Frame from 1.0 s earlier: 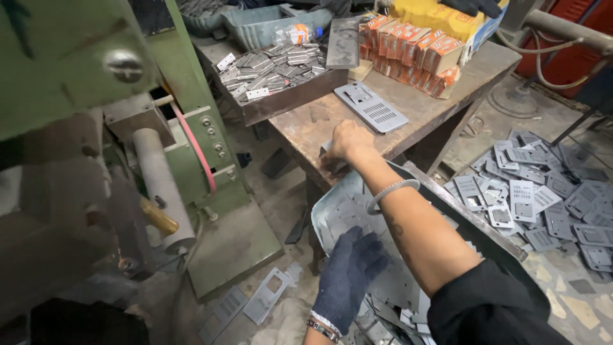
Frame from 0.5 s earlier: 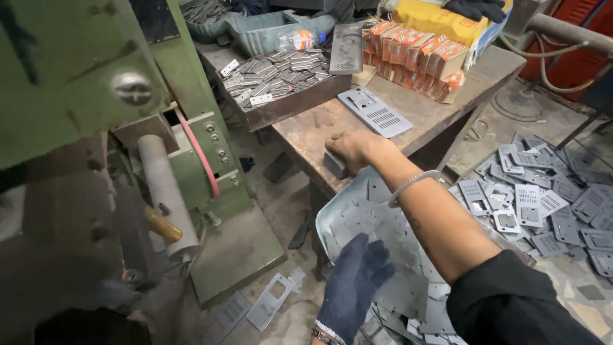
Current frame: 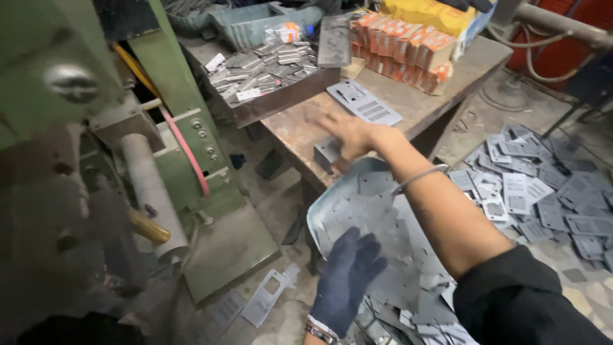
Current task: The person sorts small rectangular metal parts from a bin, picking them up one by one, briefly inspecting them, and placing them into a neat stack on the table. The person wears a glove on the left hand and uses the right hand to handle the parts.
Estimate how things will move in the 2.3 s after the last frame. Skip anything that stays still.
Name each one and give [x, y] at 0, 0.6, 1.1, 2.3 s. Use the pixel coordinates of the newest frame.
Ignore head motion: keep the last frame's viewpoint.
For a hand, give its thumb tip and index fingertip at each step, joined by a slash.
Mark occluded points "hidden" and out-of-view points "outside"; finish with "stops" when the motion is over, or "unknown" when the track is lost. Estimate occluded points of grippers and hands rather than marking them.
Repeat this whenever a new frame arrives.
small gray rectangular metal plate: hidden hidden [428, 247] [425, 263]
left hand: [345, 245]/[355, 232] [334, 250]/[348, 242] [340, 256]/[350, 248] [386, 264]/[374, 242]
right hand: [346, 170]/[317, 131] [391, 286]/[401, 266] [433, 245]/[447, 248] [437, 256]/[433, 250]

